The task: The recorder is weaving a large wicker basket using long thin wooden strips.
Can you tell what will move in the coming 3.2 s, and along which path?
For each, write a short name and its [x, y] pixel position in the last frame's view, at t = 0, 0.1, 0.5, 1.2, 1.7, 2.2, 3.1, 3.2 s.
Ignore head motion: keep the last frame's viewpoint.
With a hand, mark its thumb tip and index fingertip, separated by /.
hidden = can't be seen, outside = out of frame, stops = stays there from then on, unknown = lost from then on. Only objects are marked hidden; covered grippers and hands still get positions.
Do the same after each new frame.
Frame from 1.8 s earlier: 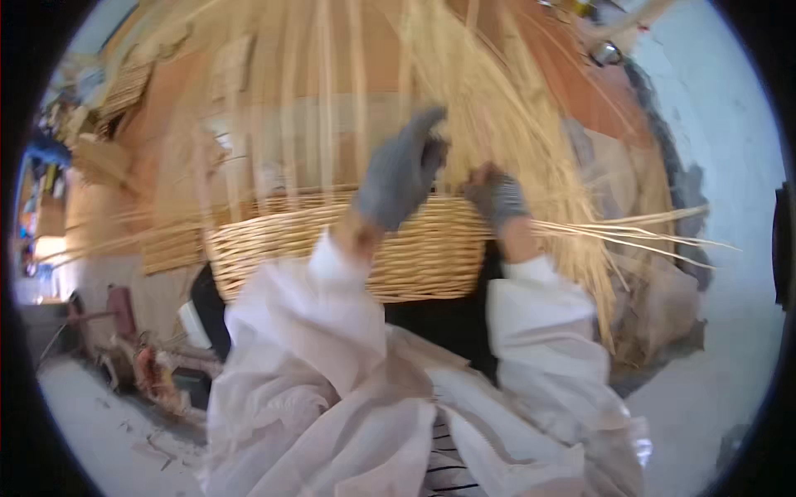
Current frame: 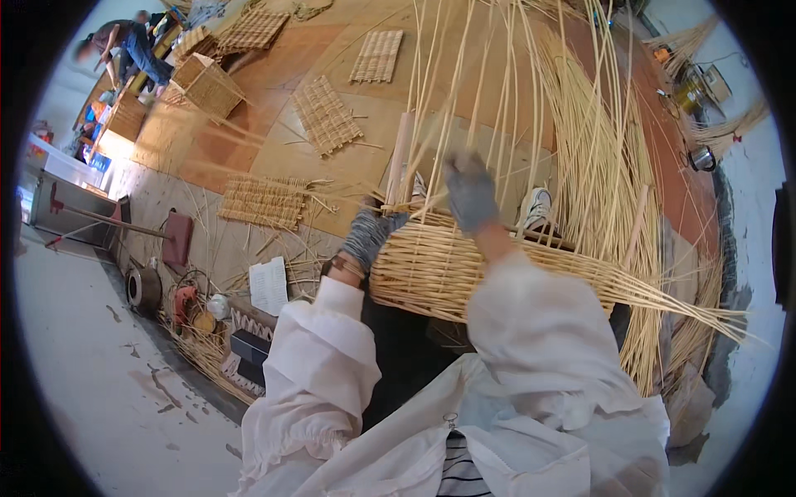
wicker basket: [491, 273] [504, 270] [508, 275] [504, 275] [517, 285] [502, 284] [475, 265] [479, 267]
thin wicker strip: [450, 130] [479, 87] [572, 227] hidden hidden hidden hidden hidden
thin wicker strip: hidden hidden hidden hidden hidden hidden [457, 206] [499, 216]
left hand: [396, 203]/[397, 199] [412, 202]/[406, 195] [395, 233]/[378, 210] [473, 217]/[456, 216] [552, 273]/[543, 233] [589, 286]/[582, 257] [398, 235]/[392, 207] [399, 232]/[393, 205]
right hand: [452, 167]/[456, 161] [456, 130]/[461, 124] [542, 210]/[526, 209] [518, 173]/[523, 152] [586, 195]/[588, 184] [637, 257]/[641, 240] [436, 221]/[433, 206] [456, 221]/[457, 207]

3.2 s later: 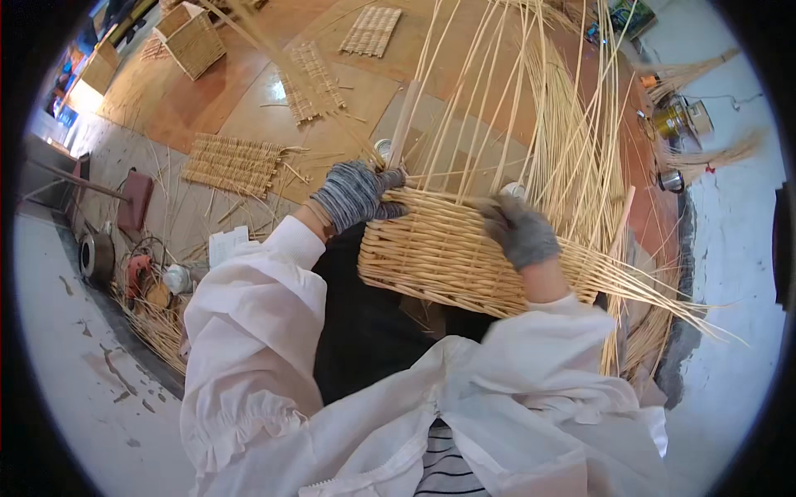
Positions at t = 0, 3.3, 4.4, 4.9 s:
wicker basket: [476, 255] [494, 263] [502, 258] [511, 269]
left hand: [398, 211]/[392, 181] [384, 198]/[370, 181] [497, 231]/[486, 200] [546, 259]/[542, 222]
right hand: [466, 206]/[466, 192] [508, 232]/[505, 217] [512, 155]/[514, 144] [564, 193]/[563, 182]

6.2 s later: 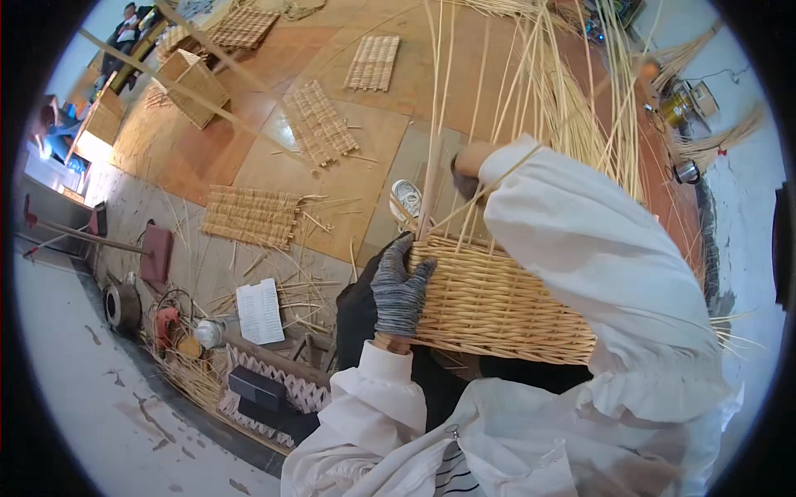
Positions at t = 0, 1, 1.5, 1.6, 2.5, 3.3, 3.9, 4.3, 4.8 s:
wicker basket: [529, 302] [517, 312] [517, 313] [513, 315] [510, 307] [517, 316] [535, 318] [521, 314] [525, 316]
thin wicker strip: [522, 162] [499, 155] [548, 248] [496, 224] hidden hidden hidden hidden hidden
thin wicker strip: hidden hidden hidden hidden hidden [574, 277] [615, 284] [634, 167] [673, 295]
left hand: [425, 264]/[408, 242] [422, 268]/[398, 255] [480, 291]/[478, 246] [483, 299]/[468, 238] [469, 247]/[455, 247] [518, 267]/[493, 258] [550, 249]/[531, 222] [575, 272]/[552, 267] [603, 268]/[597, 243]
right hand: [469, 179]/[469, 176] [466, 196]/[460, 191] [520, 241]/[514, 239] [491, 223]/[485, 218] [576, 275]/[567, 274] [577, 269]/[576, 261] [623, 273]/[623, 253] [629, 196]/[633, 175] [669, 286]/[671, 278]

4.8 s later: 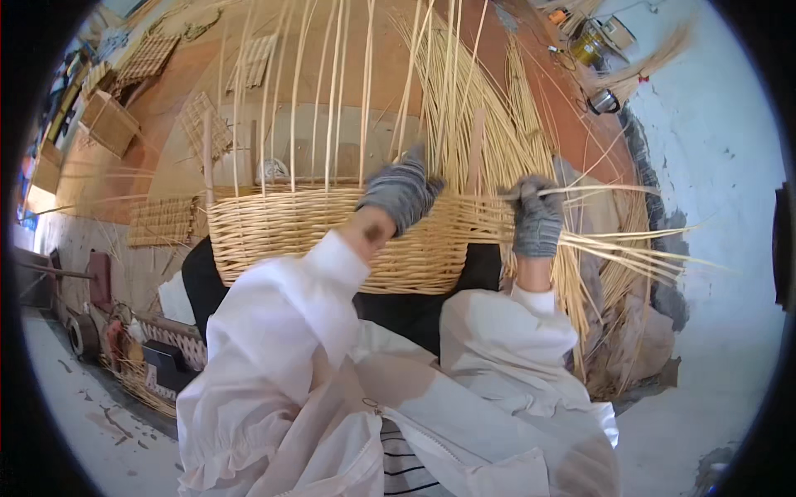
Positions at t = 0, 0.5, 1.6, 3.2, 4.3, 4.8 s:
left hand: [430, 178]/[419, 154] [473, 229]/[459, 187] [264, 205]/[238, 196] [470, 191]/[459, 180] [417, 187]/[423, 188] [437, 105]/[438, 91]
right hand: [521, 182]/[526, 173] [554, 189]/[547, 200] [551, 201]/[556, 183] [554, 191]/[545, 191] [474, 178]/[478, 187] [456, 194]/[463, 192]

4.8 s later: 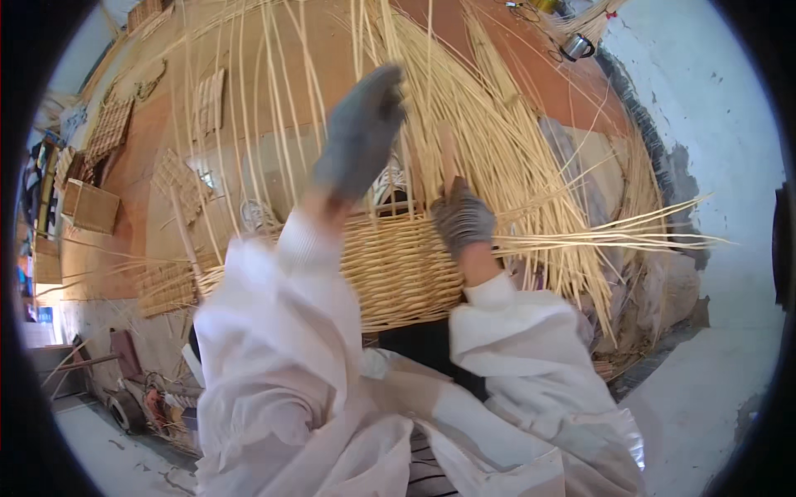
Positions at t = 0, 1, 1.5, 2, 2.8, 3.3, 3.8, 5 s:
wicker basket: [338, 273] [322, 280] [306, 281] [308, 287] [318, 283] [303, 283] [307, 281] [321, 280]
thin wicker strip: hidden [232, 252] [317, 219] [369, 205] hidden hidden hidden hidden
thin wicker strip: hidden hidden hidden hidden hidden [214, 264] [293, 227] hidden
left hand: [385, 118]/[383, 99] [225, 279]/[212, 269] [252, 267]/[222, 256] [290, 252]/[265, 241] [287, 258]/[264, 243] [233, 271]/[212, 255] [233, 262]/[212, 247] [386, 240]/[372, 204]
right hand: [441, 200]/[449, 194] [222, 263]/[214, 258] [300, 219]/[298, 216] [366, 199]/[363, 197] [471, 201]/[481, 177] [200, 270]/[206, 260] [281, 222]/[281, 222] [373, 162]/[380, 154]

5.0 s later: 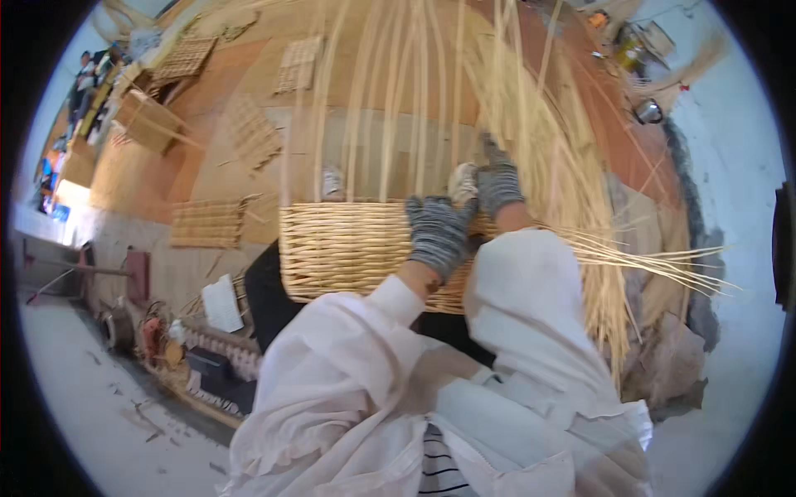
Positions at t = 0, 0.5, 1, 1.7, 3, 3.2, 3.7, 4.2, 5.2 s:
wicker basket: [410, 255] [403, 255] [408, 251] [394, 252] [414, 252] [399, 253] [416, 257] [397, 256] [393, 249]
thin wicker strip: hidden hidden [212, 206] [412, 193] hidden hidden hidden hidden hidden
thin wicker strip: hidden hidden hidden hidden [218, 209] [371, 191] [446, 196] [519, 204] [428, 147]
left hand: [484, 235]/[480, 200] [305, 209]/[286, 193] [297, 223]/[286, 208] [356, 221]/[332, 189] [280, 218]/[280, 199] [284, 206]/[294, 193] [306, 222]/[296, 199] [373, 248]/[329, 226] [367, 231]/[343, 200]
right hand: [486, 165]/[492, 160] [445, 219]/[450, 204] [240, 232]/[238, 209] [398, 168]/[401, 150] [242, 232]/[231, 202] [299, 207]/[297, 194] [349, 218]/[367, 197] [407, 229]/[419, 213] [419, 213]/[424, 194]

